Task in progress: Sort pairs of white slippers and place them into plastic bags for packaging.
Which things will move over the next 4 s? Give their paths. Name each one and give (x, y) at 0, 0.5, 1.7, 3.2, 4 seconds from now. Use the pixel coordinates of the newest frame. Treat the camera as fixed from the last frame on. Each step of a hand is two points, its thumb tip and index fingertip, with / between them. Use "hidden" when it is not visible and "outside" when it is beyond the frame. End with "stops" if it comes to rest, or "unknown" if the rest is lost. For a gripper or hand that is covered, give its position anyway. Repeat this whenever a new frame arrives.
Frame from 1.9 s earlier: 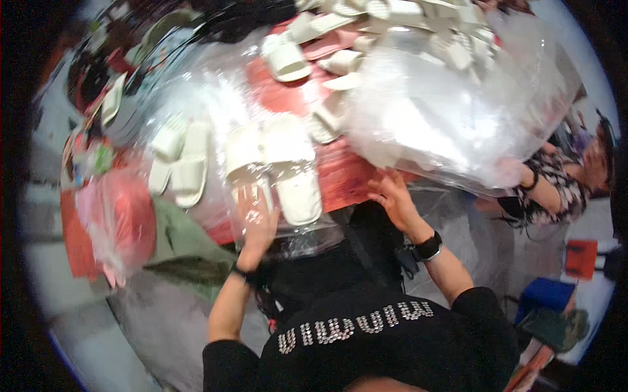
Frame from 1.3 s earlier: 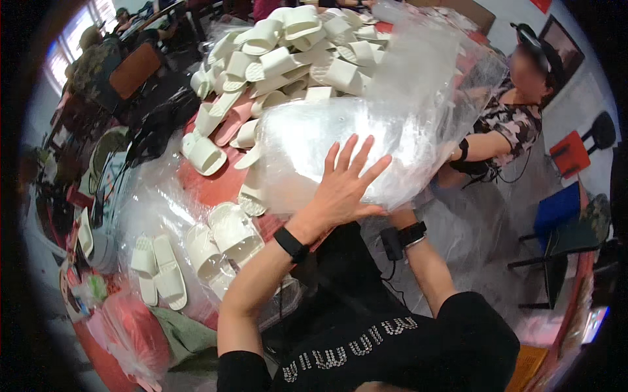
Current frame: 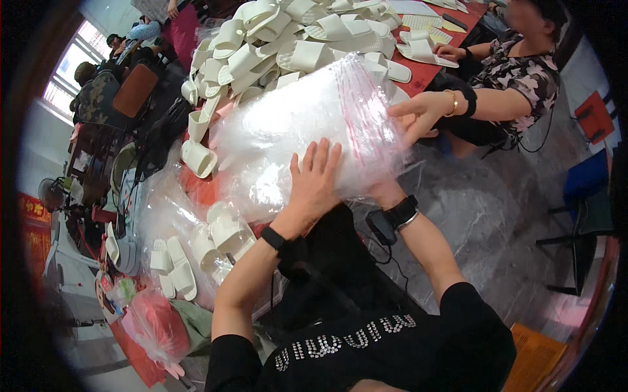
stack of clear plastic bags: (309, 139) (317, 172) (185, 240) (220, 230) (201, 226)
left hand: (341, 188)/(338, 146) (326, 216)/(349, 203) (201, 274)/(197, 275) (186, 263)/(183, 266) (185, 271)/(183, 266)
right hand: (367, 158)/(351, 144) (375, 184)/(367, 161) (192, 188)/(192, 196) (228, 182)/(225, 178) (222, 197)/(222, 194)

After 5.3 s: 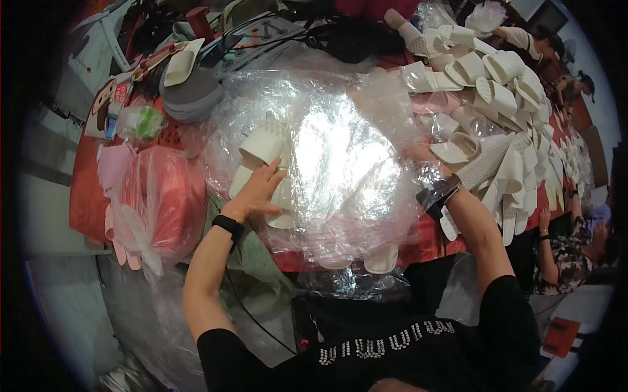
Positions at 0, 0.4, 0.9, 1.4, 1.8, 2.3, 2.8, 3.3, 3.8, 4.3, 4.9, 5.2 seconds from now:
stack of clear plastic bags: (339, 167) (326, 162) (224, 147) (287, 169) (265, 196) (277, 191) stops
bagged pair of white slippers: (358, 250) (358, 250) (358, 250) (358, 250) (358, 250) (362, 216) (363, 218) (360, 222) (366, 223) (369, 226) (373, 242) (381, 259)
pair of small white slippers: (263, 167) (239, 164) (306, 181) (240, 170) (249, 125) (255, 138) stops
left hand: (279, 209)/(286, 170) (254, 186)/(242, 151) (303, 276)/(312, 198) (266, 198)/(264, 145) (258, 148)/(244, 103) (270, 164)/(262, 133) (322, 257)/(324, 242) (309, 278)/(317, 260) (312, 300)/(334, 281) (333, 268)/(326, 271) (336, 261)/(315, 247) (365, 273)/(338, 249)
right hand: (407, 157)/(401, 154) (394, 146)/(387, 141) (368, 164)/(362, 157) (335, 135)/(335, 118) (312, 152)/(310, 134) (383, 180)/(383, 162) (391, 238)/(399, 211) (395, 278)/(391, 267) (404, 275)/(402, 258) (405, 251)/(403, 250) (392, 267)/(383, 255) (393, 291)/(380, 278)

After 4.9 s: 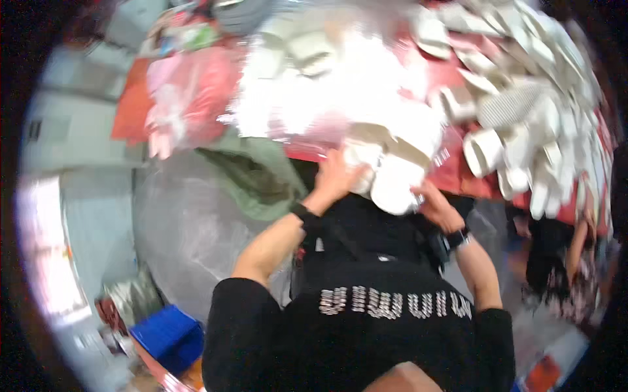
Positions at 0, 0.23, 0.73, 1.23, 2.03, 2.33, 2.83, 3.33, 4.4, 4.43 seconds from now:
stack of clear plastic bags: (304, 83) (304, 83) (304, 83) (304, 83) (304, 83) (304, 83) (304, 83) (304, 83) (329, 70) (326, 70)
bagged pair of white slippers: (392, 157) (387, 182) (289, 204) (231, 228) (234, 181) (228, 205) (237, 181) hidden hidden hidden
green woven sack: (255, 176) (255, 176) (255, 176) (255, 176) (248, 178) (228, 190) (234, 188) (239, 181) (308, 186) (308, 186)
left hand: (352, 169)/(335, 152) (376, 183)/(356, 156) (318, 198)/(323, 164) (228, 243)/(220, 231) (234, 188)/(226, 195) (218, 206)/(204, 201) (235, 193)/(222, 198) (237, 209)/(234, 202) (326, 62)/(321, 60) (340, 71)/(334, 68)
right hand: (407, 188)/(401, 176) (403, 215)/(395, 201) (389, 212)/(380, 190) (267, 218)/(271, 231) (323, 210)/(317, 211) (314, 204)/(305, 208) (325, 212)/(321, 213) (329, 215)/(315, 208) (417, 190)/(412, 179) (414, 186)/(409, 176)

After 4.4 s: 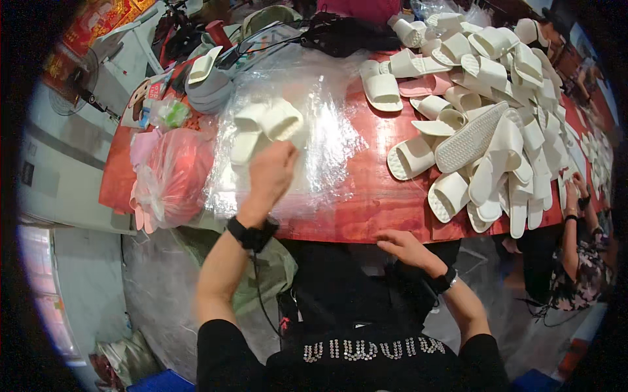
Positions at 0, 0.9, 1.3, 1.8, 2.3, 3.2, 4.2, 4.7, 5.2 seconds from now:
pair of small white slippers: (265, 125) (269, 143) (248, 133) (242, 134) stops
clear plastic bag: (292, 152) (334, 183) (397, 228) (406, 229) (411, 219) (411, 219) (411, 219) (411, 219) (386, 206)
white slipper: (498, 160) (498, 160) (498, 160) (498, 160) (498, 160) (506, 160) (439, 140) (443, 150) (441, 134)
white slipper: (470, 137) (470, 137) (470, 137) (470, 137) (470, 137) (470, 137) (460, 181) (456, 192) (457, 179)
left hand: (291, 149)/(286, 146) (290, 163)/(291, 139) (261, 158)/(260, 128) (348, 193)/(350, 177) (289, 170)/(302, 154) (358, 175)/(361, 158) (413, 196)/(422, 173) (445, 187)/(446, 173) (446, 168)/(449, 159)
right hand: (380, 245)/(375, 236) (376, 198)/(374, 184) (432, 235)/(431, 225) (423, 242)/(441, 220) (439, 209)/(451, 186) (500, 148)/(493, 152) (451, 189)/(452, 177) (470, 208)/(481, 193) (412, 258)/(410, 245)

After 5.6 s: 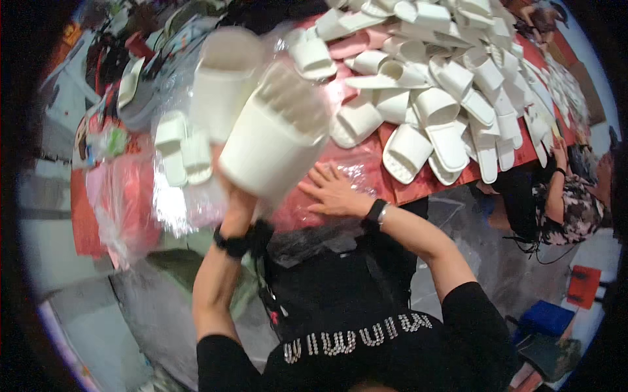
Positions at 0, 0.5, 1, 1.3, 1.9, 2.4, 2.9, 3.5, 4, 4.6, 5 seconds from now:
clear plastic bag: (324, 201) (324, 195) (322, 189) (315, 176) (304, 178) (312, 183) (296, 202) (317, 184) (306, 172) (324, 176) (309, 179)
white slipper: (226, 88) (252, 148) (240, 147) (217, 130) (194, 161) stops
white slipper: (270, 142) (286, 181) (272, 170) (251, 146) (229, 168) stops
left hand: (237, 153)/(242, 138) (270, 169)/(266, 154) (256, 163)/(257, 155) (231, 147)/(231, 137) (249, 174)/(239, 159) (286, 175)/(291, 173) (260, 192)/(269, 188) (343, 235)/(351, 212) (289, 162)/(287, 138) (314, 205)/(316, 177) (311, 212)/(312, 191)
right hand: (314, 206)/(306, 181) (304, 190)/(295, 165) (337, 225)/(328, 201) (328, 213)/(316, 192) (321, 207)/(310, 191) (315, 214)/(302, 186) (319, 195)/(312, 173) (320, 198)/(315, 174) (330, 228)/(314, 203) (335, 212)/(329, 201) (332, 209)/(329, 203)

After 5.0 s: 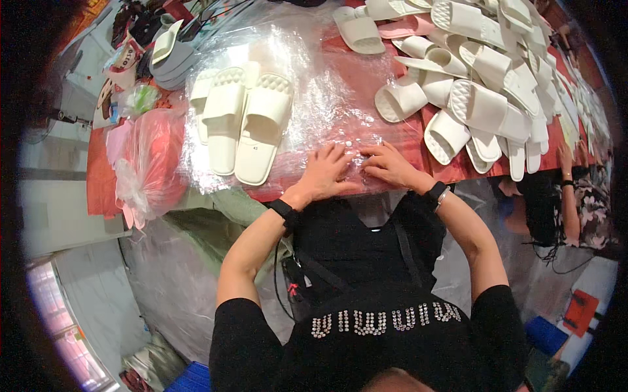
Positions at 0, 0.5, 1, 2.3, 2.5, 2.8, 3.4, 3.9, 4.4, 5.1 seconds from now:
clear plastic bag: (348, 137) (344, 134) (347, 140) (367, 128) (368, 121) (338, 132) (338, 149) (334, 152) (334, 151) (332, 156)
white slipper: (224, 118) (224, 118) (226, 115) (344, 172) (325, 142) (295, 161) (305, 129) (309, 133) stops
white slipper: (263, 127) (263, 127) (272, 125) (339, 202) (343, 181) (332, 177) (355, 137) (357, 137) (349, 125) (351, 134)
left hand: (346, 174)/(349, 152) (332, 145)/(330, 143) (252, 121)/(234, 119) (343, 200)/(343, 182) (336, 172)/(333, 156) (310, 164)/(310, 158) (333, 136)/(323, 135) (368, 165)/(360, 143) (358, 139)/(361, 126) (343, 189)/(354, 170)
right hand: (366, 173)/(363, 167) (393, 162)/(383, 151) (403, 135)/(394, 120) (385, 153)/(374, 129) (394, 160)/(376, 129) (369, 182)/(351, 156) (358, 242)/(328, 241) (386, 229)/(363, 216) (377, 222)/(356, 207) (391, 222)/(375, 212)

